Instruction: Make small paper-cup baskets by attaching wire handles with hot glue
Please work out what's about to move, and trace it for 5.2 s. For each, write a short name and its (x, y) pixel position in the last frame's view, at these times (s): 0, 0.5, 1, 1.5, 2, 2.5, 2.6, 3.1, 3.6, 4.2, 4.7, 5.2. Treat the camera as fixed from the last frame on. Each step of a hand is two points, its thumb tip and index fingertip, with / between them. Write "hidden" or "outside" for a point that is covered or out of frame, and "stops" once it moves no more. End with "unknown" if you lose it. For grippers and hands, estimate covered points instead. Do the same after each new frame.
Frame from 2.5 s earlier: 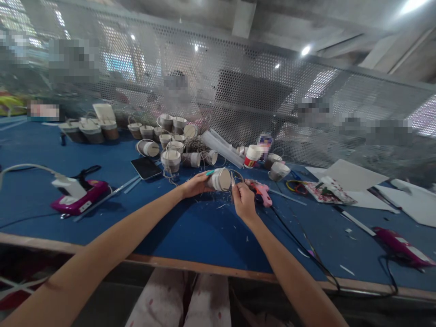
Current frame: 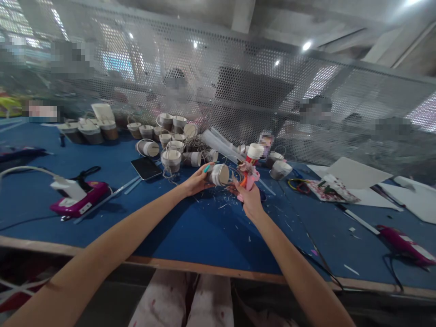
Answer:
paper-cup basket: (219, 174) (208, 173) (209, 175) (210, 175) (210, 175) (209, 174) (209, 174) (209, 174) (210, 174) (209, 174) (211, 169) (215, 176)
pink hot glue gun: (251, 177) (259, 174) (241, 177) (238, 178) (237, 179) (237, 179) (237, 178) (238, 179) (238, 179) (240, 178) (265, 182) (265, 190)
small teal tool: (208, 169) (203, 160) (200, 161) (201, 161) (201, 160) (200, 159) (199, 159) (200, 159) (200, 160) (200, 159) (199, 159) (205, 165)
left hand: (208, 173)/(213, 164) (201, 161)/(207, 158) (201, 161)/(207, 158) (202, 161)/(209, 159) (201, 161)/(208, 158) (201, 161)/(208, 158) (201, 161)/(208, 158) (201, 161)/(208, 159) (200, 161)/(208, 159) (199, 161)/(208, 158) (199, 161)/(203, 156) (205, 167)/(211, 160)
right hand: (234, 182)/(238, 180) (243, 179)/(249, 182) (239, 186)/(246, 176) (240, 189)/(242, 179) (237, 188)/(245, 177) (243, 188)/(244, 178) (241, 188)/(244, 177) (242, 188)/(244, 175) (237, 188)/(245, 174) (238, 187)/(247, 175) (260, 183)/(273, 181) (227, 189)/(228, 196)

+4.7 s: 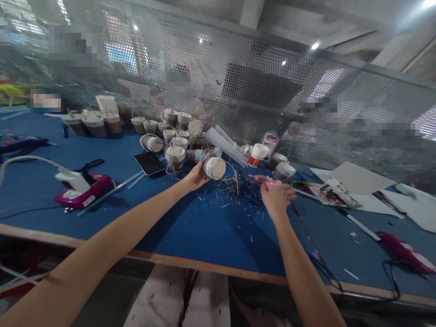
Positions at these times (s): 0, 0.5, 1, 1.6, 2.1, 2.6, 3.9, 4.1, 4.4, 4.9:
paper-cup basket: (215, 168) (219, 175) (220, 175) (220, 175) (220, 176) (220, 176) (220, 175) (220, 175) (219, 174) (215, 167)
small teal tool: (203, 157) (210, 163) (211, 163) (211, 164) (210, 164) (210, 163) (210, 163) (210, 163) (208, 162) (203, 158)
left hand: (204, 159)/(208, 154) (210, 165)/(215, 159) (211, 166)/(216, 159) (211, 166)/(216, 160) (211, 166)/(215, 159) (210, 166)/(216, 159) (210, 167)/(215, 158) (210, 167)/(215, 158) (209, 165)/(214, 158) (204, 159)/(209, 156)
right hand: (264, 184)/(277, 182) (231, 188)/(232, 195) (233, 187)/(230, 194) (233, 187)/(229, 192) (233, 187)/(229, 191) (232, 188)/(230, 194) (225, 190)/(225, 192) (228, 187)/(227, 191) (228, 189)/(226, 192) (236, 193)/(240, 200)

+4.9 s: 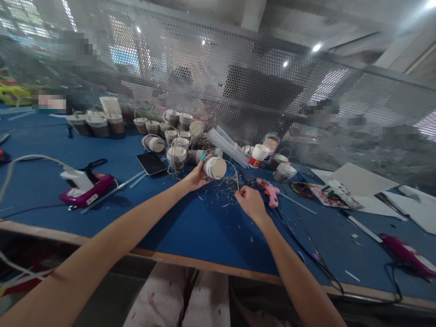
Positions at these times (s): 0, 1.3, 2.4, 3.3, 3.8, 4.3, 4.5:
paper-cup basket: (215, 167) (214, 159) (228, 167) (221, 175) stops
paper-cup basket: (177, 158) (177, 158) (177, 158) (179, 152) (186, 150) (176, 154) (175, 153)
small teal tool: (204, 158) (203, 159) hidden hidden (182, 137) hidden hidden
left hand: (205, 159)/(210, 156) (204, 162)/(211, 159) (228, 172)/(222, 161) (184, 159)/(175, 147) (191, 162)/(178, 140) (180, 160)/(167, 143) (186, 155)/(185, 139)
right hand: (236, 193)/(240, 199) (252, 179)/(247, 186) (237, 189)/(238, 193) (236, 185)/(237, 187) (214, 158)/(216, 152) (202, 153)/(207, 154) unknown

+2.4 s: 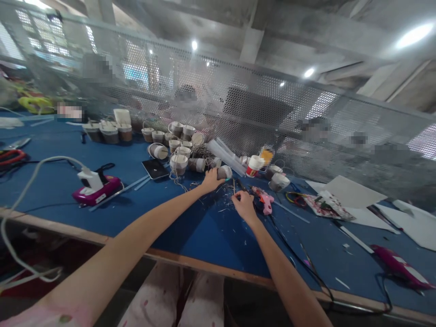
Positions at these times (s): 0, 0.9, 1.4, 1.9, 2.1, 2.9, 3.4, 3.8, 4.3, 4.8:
paper-cup basket: (179, 164) (181, 159) (188, 157) (178, 160) (177, 160) (172, 159) stops
paper-cup basket: (198, 164) (198, 164) (198, 164) (198, 164) (198, 164) (202, 156) (202, 145) (203, 142) (204, 146) (207, 148)
left hand: (226, 180)/(220, 169) (186, 166)/(178, 154) (192, 168)/(182, 148) (182, 167)/(172, 151) (188, 162)/(187, 148) (201, 164)/(205, 147) (203, 151)/(206, 137) (202, 150)/(203, 133) (203, 156)/(206, 136) (210, 157)/(214, 140)
right hand: (234, 196)/(235, 199) (232, 191)/(233, 193) (213, 165)/(215, 160) (203, 161)/(207, 162) unknown

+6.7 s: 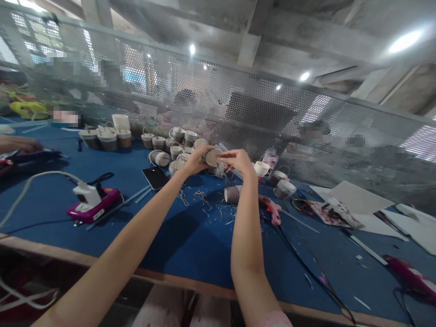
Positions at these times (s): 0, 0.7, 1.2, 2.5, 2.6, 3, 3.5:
paper-cup basket: (212, 158) (215, 155) (211, 148) (223, 148) (223, 147) (220, 146) (241, 150)
small teal tool: hidden hidden hidden (204, 149) (207, 149) (218, 151) (210, 153)
left hand: (214, 164)/(215, 150) (215, 161)/(216, 147) (213, 157)/(209, 138) (206, 158)/(211, 141) (205, 149)/(207, 147) (217, 153)/(212, 156) (206, 155)/(203, 163)
right hand: (220, 160)/(219, 156) (214, 164)/(210, 162) (223, 149)/(218, 145) (232, 135)/(220, 141) (234, 134)/(223, 139) (232, 136)/(219, 141) (254, 143)/(243, 142)

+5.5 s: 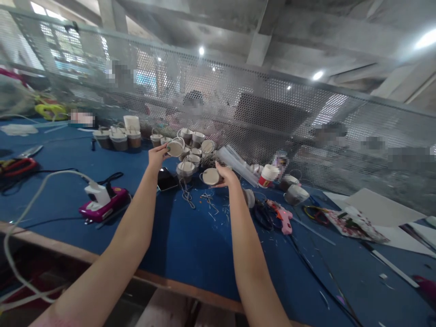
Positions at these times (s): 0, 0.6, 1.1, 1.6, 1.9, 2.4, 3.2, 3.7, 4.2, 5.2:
paper-cup basket: (174, 147) (174, 159) stops
paper-cup basket: (225, 171) (225, 171) (225, 171) (225, 171) (225, 170) (236, 154) (214, 147) (213, 145) (189, 135) hidden
small teal tool: hidden hidden hidden (200, 156) (201, 153) (207, 154) (218, 156) (218, 158) (198, 138) hidden
left hand: (169, 150)/(168, 144) (176, 151)/(179, 148) unknown

